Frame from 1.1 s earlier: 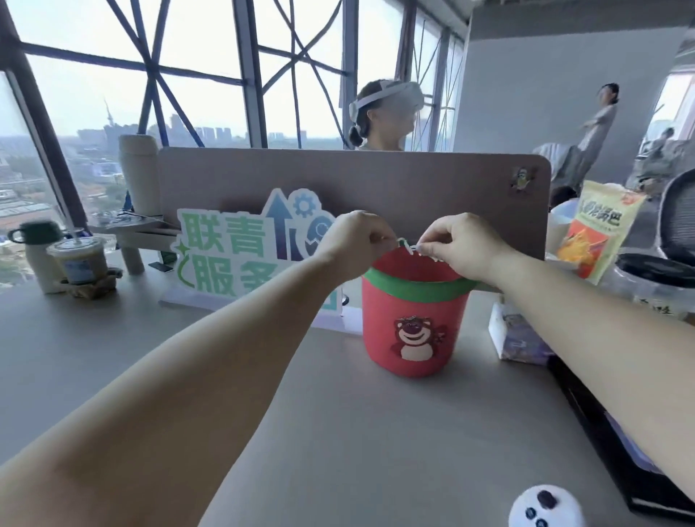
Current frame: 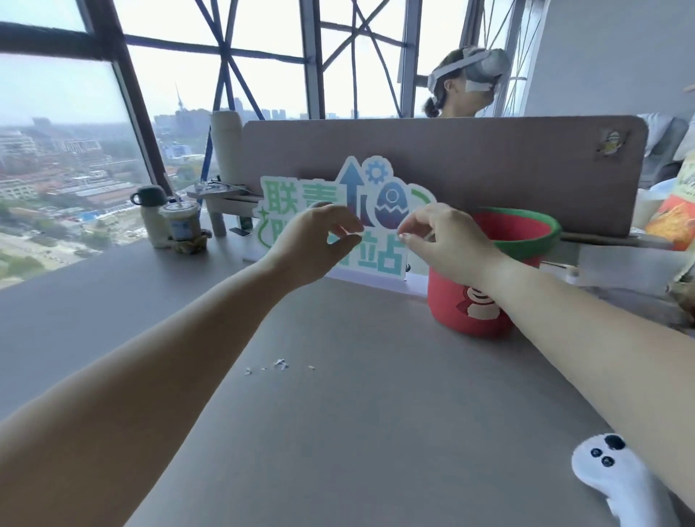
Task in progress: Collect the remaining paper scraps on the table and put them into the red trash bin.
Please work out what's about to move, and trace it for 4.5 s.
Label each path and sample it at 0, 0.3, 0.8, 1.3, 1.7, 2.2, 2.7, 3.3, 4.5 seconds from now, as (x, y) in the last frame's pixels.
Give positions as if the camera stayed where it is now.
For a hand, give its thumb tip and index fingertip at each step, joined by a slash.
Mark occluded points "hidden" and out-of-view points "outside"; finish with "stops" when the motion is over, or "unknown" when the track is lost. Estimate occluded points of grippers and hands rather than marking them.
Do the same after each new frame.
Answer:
left hand: (357, 235)/(361, 232) (260, 347)/(267, 339) (244, 371)/(257, 360) (258, 374)/(262, 362) (263, 373)/(264, 360) (264, 369)/(267, 368) (255, 345)/(252, 348) (266, 367)/(268, 367) (392, 208)/(388, 216)
right hand: (405, 233)/(400, 234) (326, 343)/(321, 343) (305, 360)/(296, 357) (292, 359)/(271, 360) (285, 372)/(284, 357) (282, 366)/(282, 365) (292, 343)/(295, 346) (297, 364)/(298, 364) (449, 199)/(448, 203)

